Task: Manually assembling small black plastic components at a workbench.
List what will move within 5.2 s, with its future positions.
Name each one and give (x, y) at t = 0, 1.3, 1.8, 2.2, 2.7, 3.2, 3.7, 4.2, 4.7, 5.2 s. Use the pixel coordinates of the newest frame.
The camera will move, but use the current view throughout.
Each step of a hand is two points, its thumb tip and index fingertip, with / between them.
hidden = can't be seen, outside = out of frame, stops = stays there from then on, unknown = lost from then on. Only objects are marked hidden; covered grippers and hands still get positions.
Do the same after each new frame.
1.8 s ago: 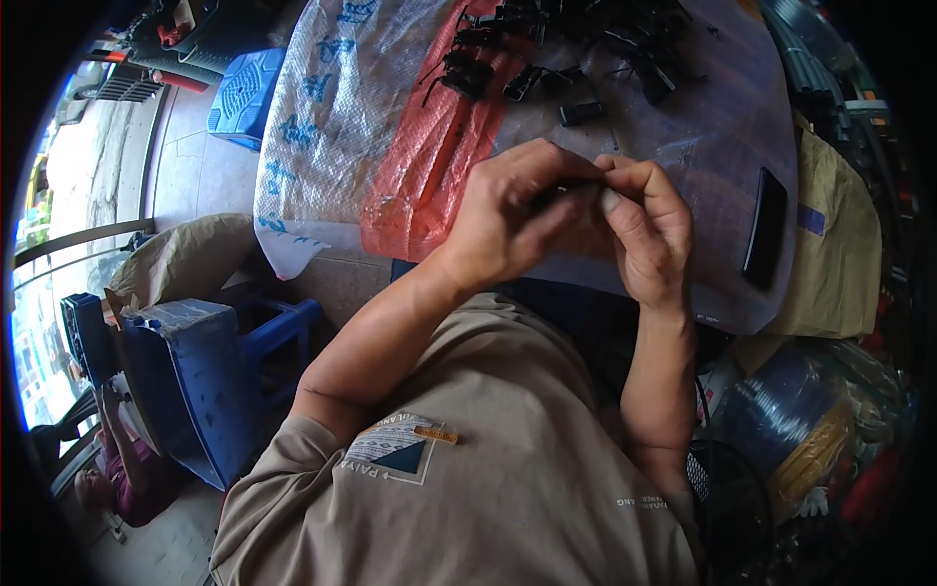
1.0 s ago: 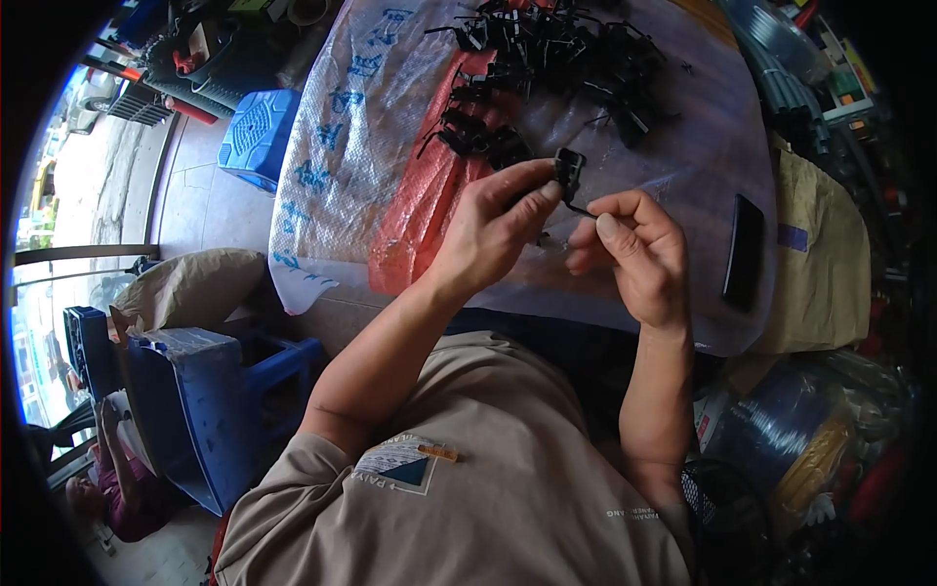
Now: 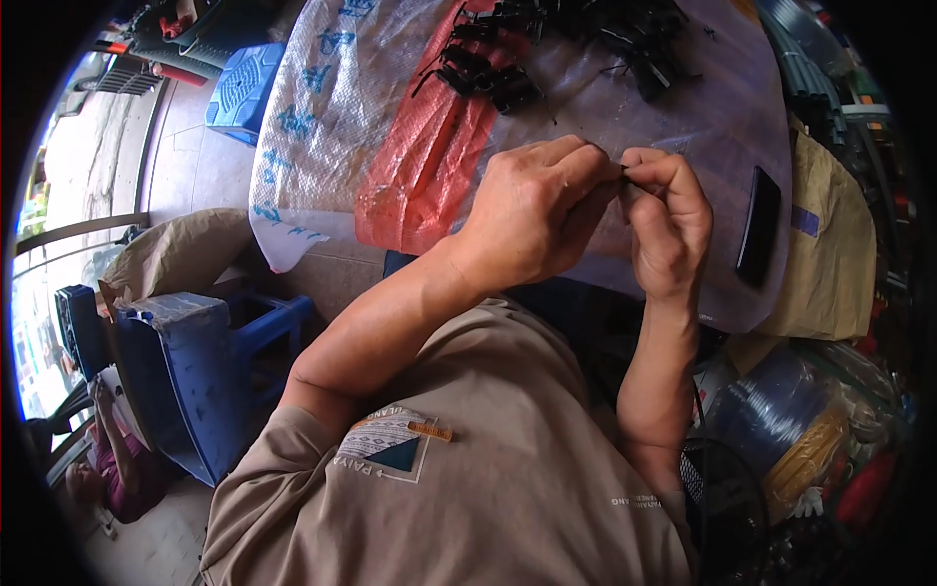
bunch of small black plastic parts: hidden (464, 166) (526, 156) (568, 157) (587, 173) (554, 194) (575, 178) (517, 152) (469, 157) (555, 162)
black plastic clip with stem: hidden hidden (570, 85) (617, 145) (618, 165) (615, 134) (620, 169) hidden hidden hidden
black plastic clip with stem: (514, 94) (514, 94) (514, 94) (514, 94) (514, 94) (514, 94) (514, 94) (514, 94) (537, 94) (607, 155)
left hand: (598, 187)/(610, 174) (476, 114)/(513, 105) (552, 104)/(550, 89) (609, 170)/(609, 138) (612, 195)/(614, 153) (587, 128)/(603, 151) (616, 183)/(615, 169) (548, 156)/(546, 138) (482, 101)/(497, 93) (594, 179)/(601, 149)
right hand: (629, 184)/(631, 171) (545, 118)/(553, 98) (593, 136)/(578, 133) (626, 154)/(630, 163) (631, 185)/(631, 185) (623, 195)/(639, 164) (636, 173)/(627, 165) (583, 180)/(579, 162) (570, 139)/(558, 130) (611, 172)/(614, 173)

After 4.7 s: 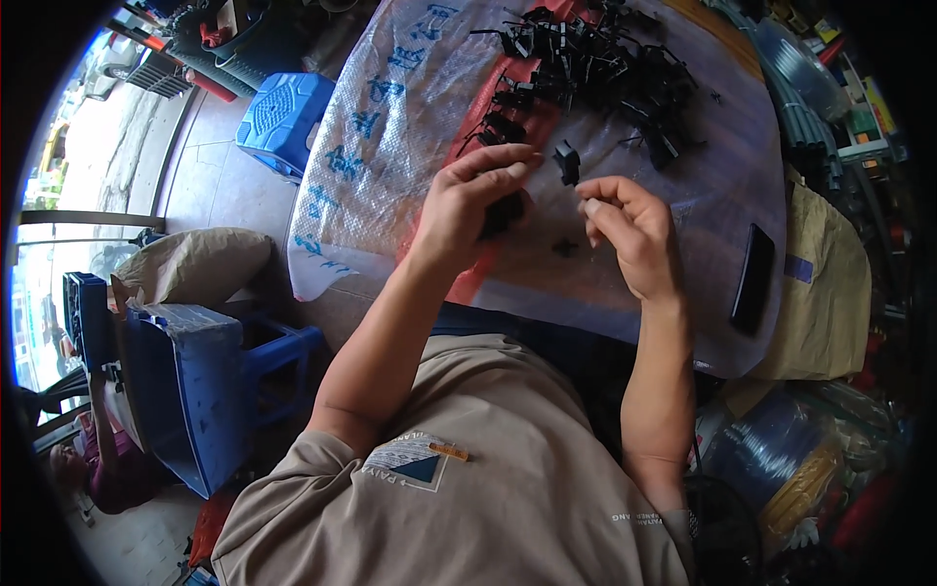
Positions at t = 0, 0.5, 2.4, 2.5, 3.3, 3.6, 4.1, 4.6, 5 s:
bunch of small black plastic parts: (502, 214) (579, 225) (582, 242) (583, 243) (578, 243) (568, 240) (328, 150) hidden hidden
black plastic clip with stem: (567, 163) (624, 223) (628, 237) (626, 238) (614, 232) (599, 224) hidden hidden hidden
black plastic clip with stem: (493, 138) (493, 138) (493, 138) (493, 138) (493, 138) (493, 138) (498, 144) (579, 159) (596, 200)
left hand: (518, 165)/(530, 156) (611, 241)/(617, 214) (628, 252)/(625, 231) (626, 250)/(623, 230) (606, 245)/(604, 235) (593, 236)/(589, 224) (300, 123)/(309, 101) (414, 117)/(429, 110) (598, 219)/(587, 198)
right hand: (590, 203)/(580, 193) (625, 235)/(627, 235) (653, 233)/(640, 224) (653, 233)/(640, 223) (630, 244)/(627, 230) (617, 239)/(616, 224) (506, 162)/(515, 141) (609, 164)/(604, 148) (626, 207)/(619, 189)

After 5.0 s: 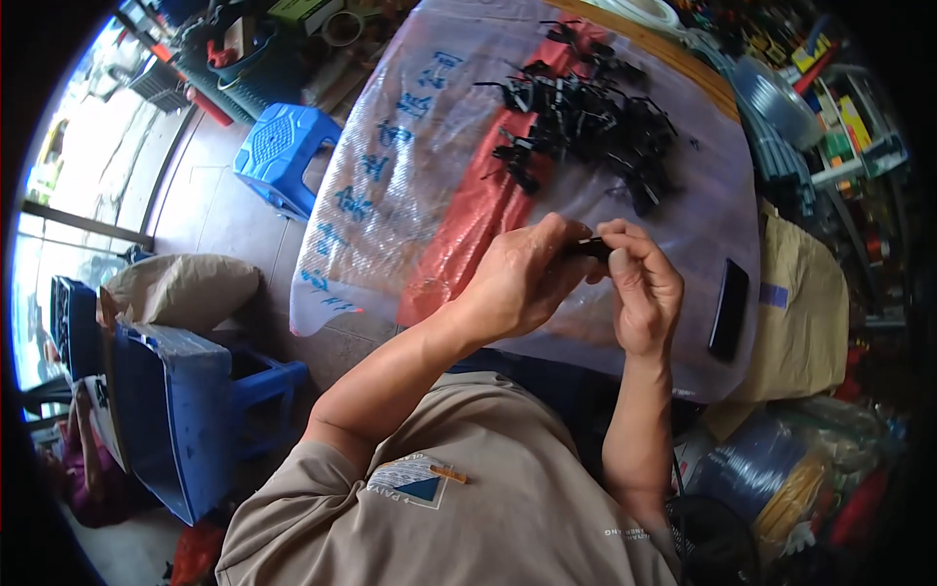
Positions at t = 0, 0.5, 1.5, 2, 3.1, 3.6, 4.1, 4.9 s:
black plastic clip with stem: (590, 249) (621, 275) (571, 281) (443, 225) hidden hidden hidden hidden
black plastic clip with stem: (523, 177) (523, 177) (523, 177) (530, 184) (610, 250) (611, 268) (617, 269) (611, 285)
left hand: (591, 266)/(582, 247) (607, 286)/(602, 282) (564, 298)/(573, 267) (440, 189)/(447, 196) (596, 262)/(600, 244) (597, 278)/(596, 271) (590, 279)/(593, 263) (591, 300)/(601, 270)
right hand: (615, 254)/(609, 238) (626, 285)/(623, 272) (580, 290)/(570, 291) (518, 190)/(532, 165) (608, 255)/(609, 242) (621, 282)/(615, 265) (613, 291)/(613, 255) (615, 294)/(609, 296)

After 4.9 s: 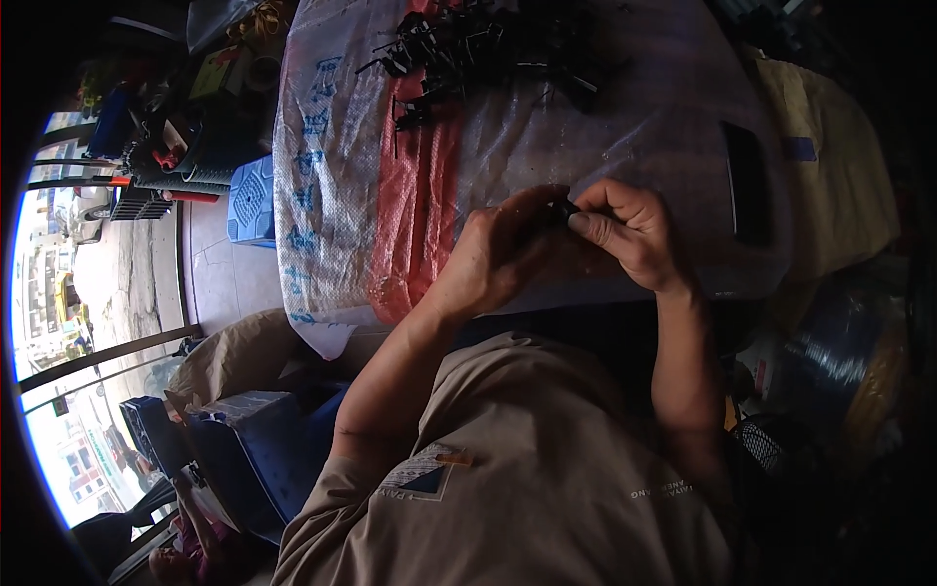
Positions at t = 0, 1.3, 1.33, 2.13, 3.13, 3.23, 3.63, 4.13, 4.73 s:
black plastic clip with stem: (559, 212) (469, 204) (475, 208) hidden hidden hidden hidden hidden hidden
black plastic clip with stem: hidden (571, 171) (573, 170) (559, 169) (567, 198) (571, 206) (506, 174) (451, 194) (512, 195)
black plastic clip with stem: hidden hidden hidden hidden hidden hidden hidden (575, 104) (565, 164)
left hand: (552, 234)/(556, 195) (468, 147)/(494, 144) (486, 153)/(501, 145) (550, 193)/(551, 183) (558, 216)/(562, 196) (557, 224)/(560, 196) (493, 179)/(518, 165) (426, 132)/(453, 142) (559, 188)/(547, 156)
right hand: (577, 218)/(573, 221) (586, 128)/(586, 145) (587, 129)/(586, 145) (573, 173)/(559, 169) (583, 207)/(577, 210) (583, 214)/(577, 219) (556, 163)/(553, 147) (591, 107)/(579, 96) (583, 140)/(572, 160)

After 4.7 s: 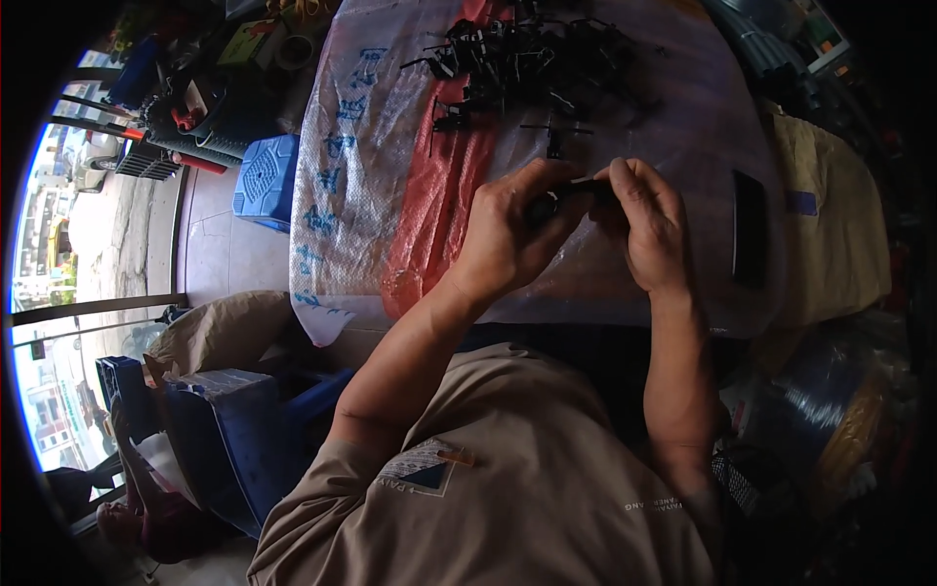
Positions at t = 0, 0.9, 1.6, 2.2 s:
black plastic clip with stem: (540, 209) (560, 234) (560, 249) (261, 161)
black plastic clip with stem: (593, 189) (600, 202) (600, 228) hidden
left hand: (585, 210)/(578, 179) (587, 219)/(589, 206) (587, 254)/(587, 222) (285, 149)/(271, 146)
right hand: (613, 170)/(599, 186) (617, 215)/(605, 196) (611, 235)/(603, 234) (564, 167)/(557, 148)

